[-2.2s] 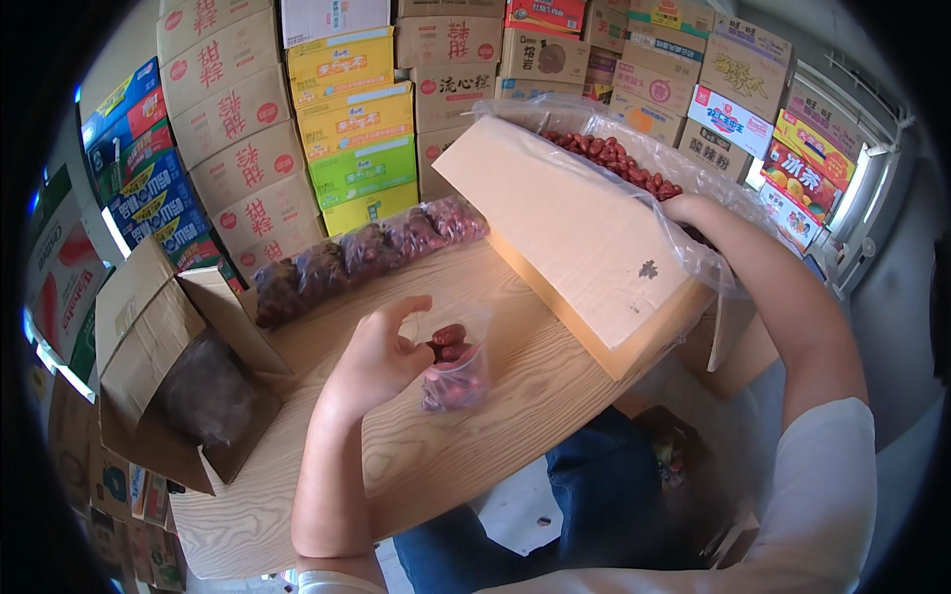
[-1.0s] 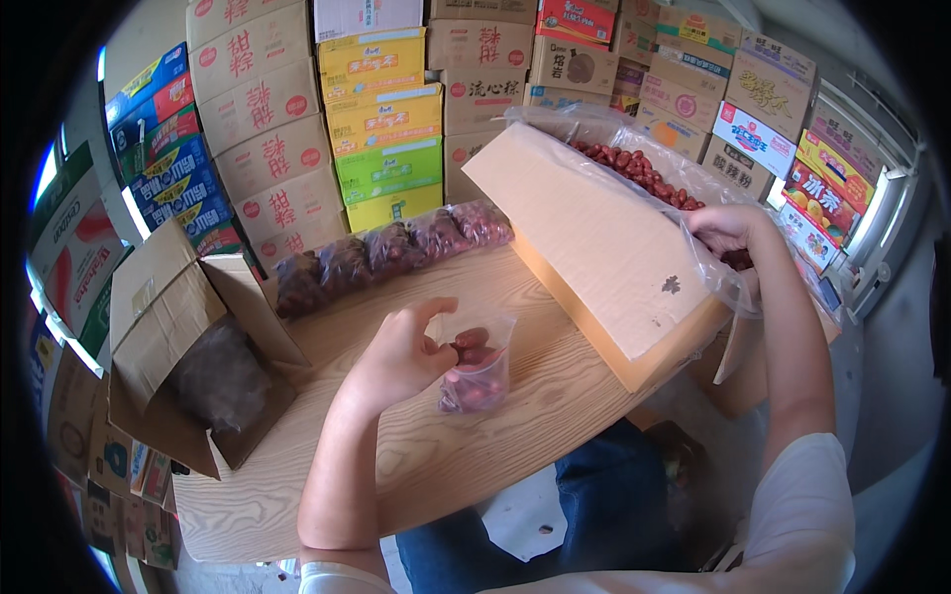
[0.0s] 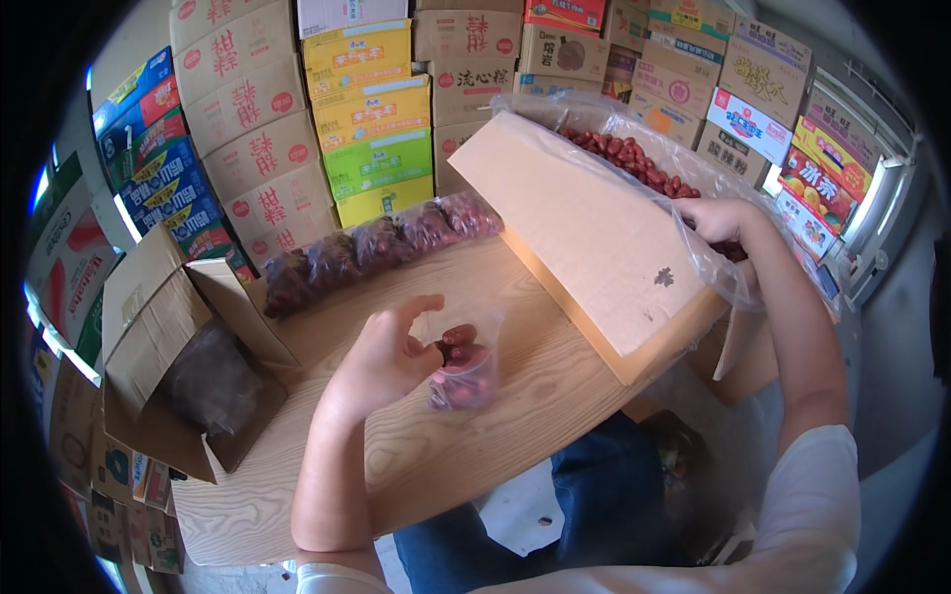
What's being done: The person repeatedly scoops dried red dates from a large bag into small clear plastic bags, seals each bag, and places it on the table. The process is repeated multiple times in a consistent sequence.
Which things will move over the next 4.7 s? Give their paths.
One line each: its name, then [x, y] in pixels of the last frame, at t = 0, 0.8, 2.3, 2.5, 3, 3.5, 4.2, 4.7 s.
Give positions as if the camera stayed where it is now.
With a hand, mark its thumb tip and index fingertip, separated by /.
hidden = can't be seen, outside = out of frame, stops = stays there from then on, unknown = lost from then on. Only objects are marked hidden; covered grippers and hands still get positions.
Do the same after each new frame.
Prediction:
handful of dried red dates: hidden hidden [681, 182] [687, 183] [692, 180] [642, 142] [462, 287] hidden
right hand: [679, 257]/[645, 217] [665, 236]/[644, 196] [675, 206]/[662, 176] [683, 208]/[669, 177] [693, 201]/[675, 172] [643, 179]/[623, 149] [434, 284]/[443, 261] [453, 290]/[456, 284]

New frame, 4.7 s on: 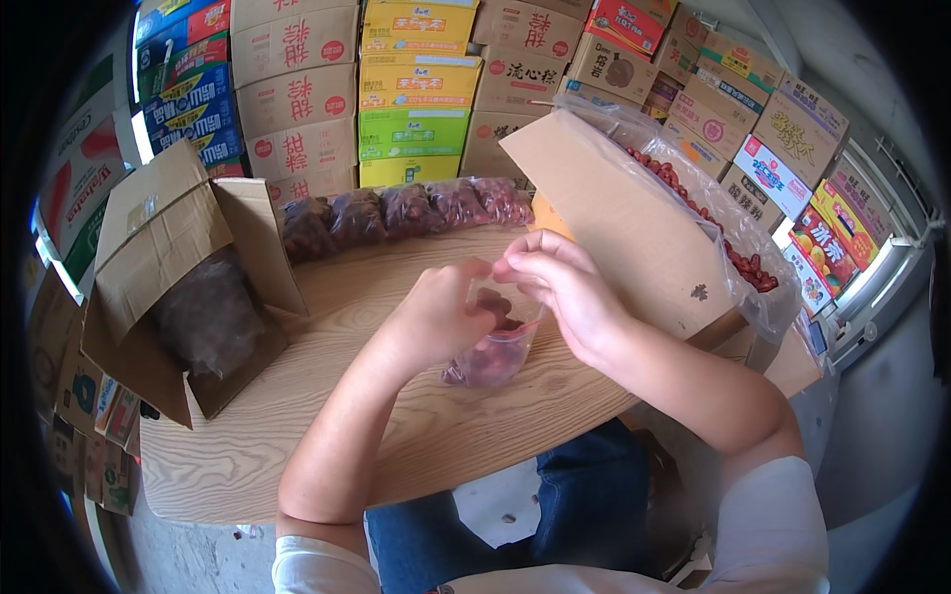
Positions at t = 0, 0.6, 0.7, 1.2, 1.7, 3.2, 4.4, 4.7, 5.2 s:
small clear zip bag of red dates: [493, 342] [501, 332] [501, 347] [496, 345] [498, 344] [496, 348] [508, 334] [496, 329] [477, 281]
left hand: [482, 314]/[491, 281] [459, 291]/[486, 265] [463, 299]/[489, 283] [461, 303]/[482, 279] [465, 305]/[483, 281] [481, 316]/[491, 282] [471, 299]/[495, 259] [477, 287]/[487, 246] [489, 369]/[457, 285]
right hand: [511, 262]/[513, 257] [570, 294]/[573, 291] [586, 291]/[589, 283] [700, 235]/[700, 244] [687, 241]/[686, 257] [515, 271]/[512, 259] [495, 394]/[521, 299] [485, 376]/[505, 298] [477, 334]/[487, 266]

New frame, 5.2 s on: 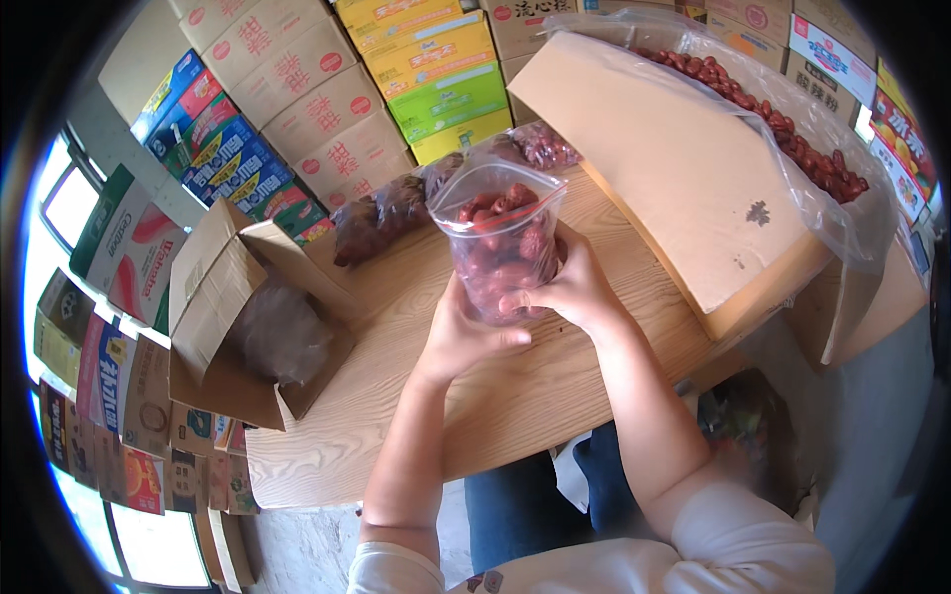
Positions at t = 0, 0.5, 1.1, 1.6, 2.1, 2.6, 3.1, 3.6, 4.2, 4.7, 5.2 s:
small clear zip bag of red dates: [502, 247] [494, 247] [469, 270] [470, 275] [492, 279] [487, 285] [495, 286] [500, 287] [496, 295] [456, 280] [474, 284]
left hand: [531, 338]/[492, 252] [509, 315]/[485, 264] [511, 319]/[482, 265] [509, 320]/[479, 266] [519, 322]/[492, 269] [520, 324]/[475, 255] [524, 319]/[478, 256] [526, 330]/[480, 253] [511, 310]/[470, 252] [498, 309]/[438, 246] [493, 311]/[432, 250]
right hand: [505, 305]/[512, 226] [515, 334]/[518, 263] [515, 329]/[516, 284] [521, 321]/[521, 296] [513, 341]/[508, 274] [510, 324]/[510, 304] [508, 359]/[513, 259] [502, 352]/[506, 287] [537, 279]/[531, 237] [505, 239]/[513, 236] [523, 240]/[527, 239]

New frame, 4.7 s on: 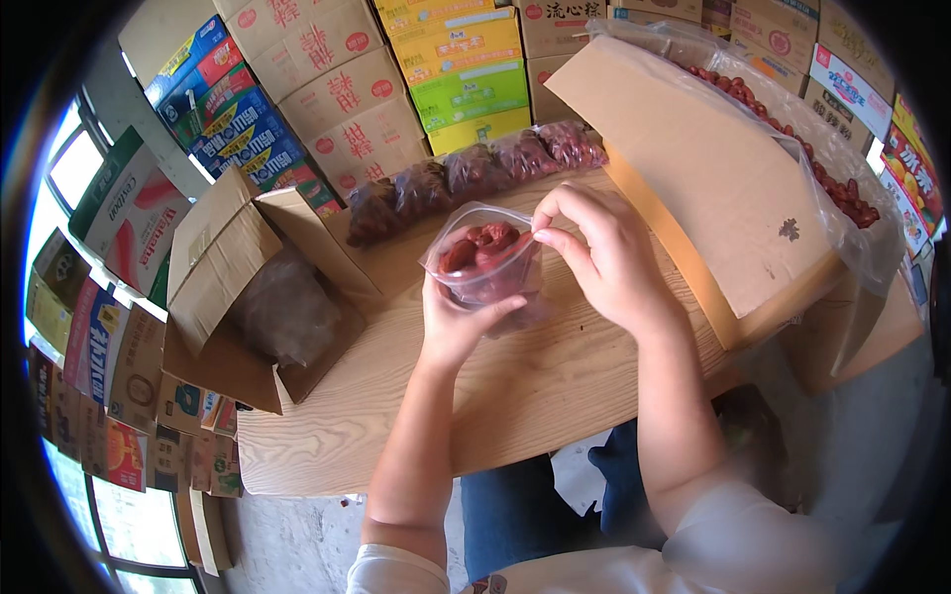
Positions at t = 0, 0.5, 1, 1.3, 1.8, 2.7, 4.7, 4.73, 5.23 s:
small clear zip bag of red dates: [489, 267] [507, 273] [506, 279] [520, 293] [512, 298] [520, 305] stops
left hand: [526, 301]/[468, 232] [522, 303]/[462, 236] [524, 305]/[468, 239] [511, 289]/[478, 242] [513, 286]/[485, 243] [527, 308]/[507, 260] [519, 297]/[505, 269] stops
right hand: [548, 230]/[556, 228] [564, 233]/[569, 232] [567, 235]/[571, 237] [563, 242]/[568, 242] [556, 247]/[559, 244] [516, 285]/[527, 273] [574, 265]/[582, 260] stops

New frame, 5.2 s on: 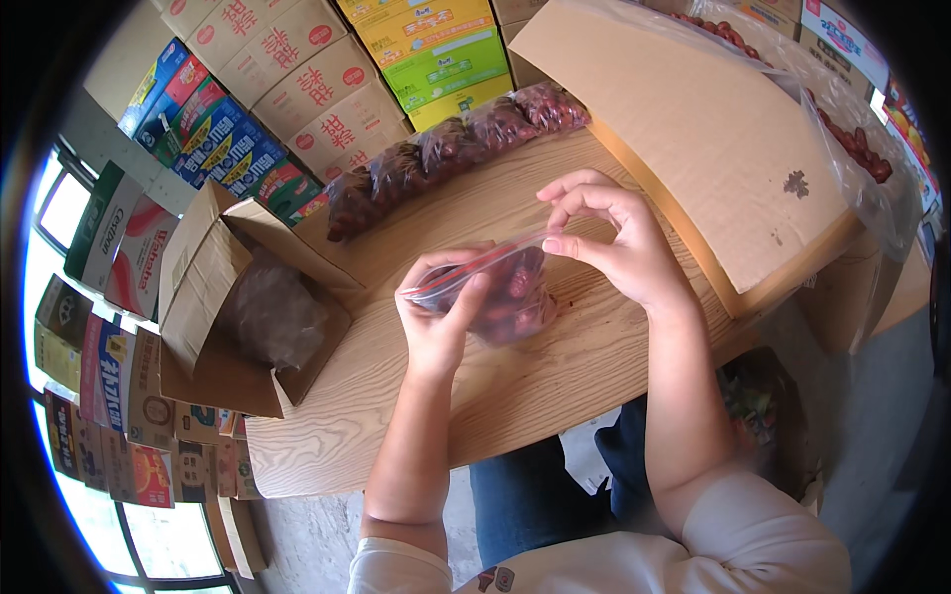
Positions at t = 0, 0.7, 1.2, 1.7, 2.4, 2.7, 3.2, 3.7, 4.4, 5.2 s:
left hand: [484, 275]/[472, 259] [486, 278]/[473, 258] [487, 280]/[473, 260] [469, 271]/[459, 252] [418, 254]/[420, 252] [416, 253]/[420, 254] [430, 254]/[432, 255] [439, 254]/[441, 250] [453, 265]/[450, 264] [467, 270]/[463, 269]
right hand: [545, 244]/[560, 236] [531, 261]/[548, 244] [511, 268]/[527, 250] [503, 248]/[515, 243] [509, 236]/[519, 234] [510, 236]/[519, 233] [507, 239]/[516, 235] [507, 242]/[514, 236] [472, 259]/[481, 260] [493, 259]/[504, 256]

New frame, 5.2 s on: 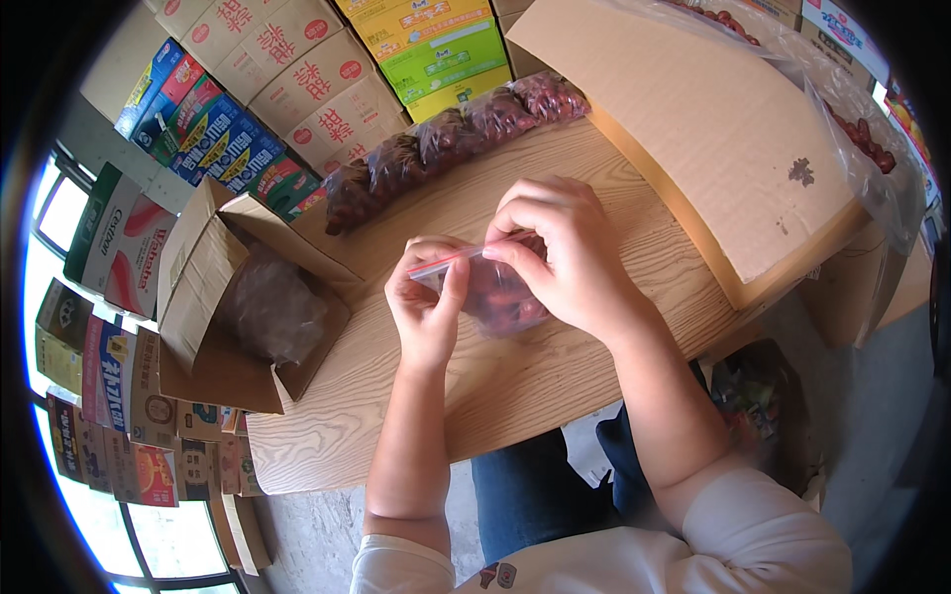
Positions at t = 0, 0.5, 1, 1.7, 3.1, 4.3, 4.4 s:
small clear zip bag of red dates: [496, 288] [495, 289] [495, 288] [495, 275] [465, 214] [471, 100] [439, 112]
left hand: [467, 260]/[463, 259] [466, 265]/[461, 264] [462, 261]/[458, 262] [423, 244]/[423, 258] [411, 245]/[413, 232] [451, 235]/[456, 227] [450, 234]/[457, 224]
right hand: [494, 249]/[505, 246] [499, 250]/[518, 243] [521, 238]/[539, 232] [552, 217]/[566, 216] [510, 232]/[468, 226] [479, 111]/[457, 90] [409, 146]/[393, 139]

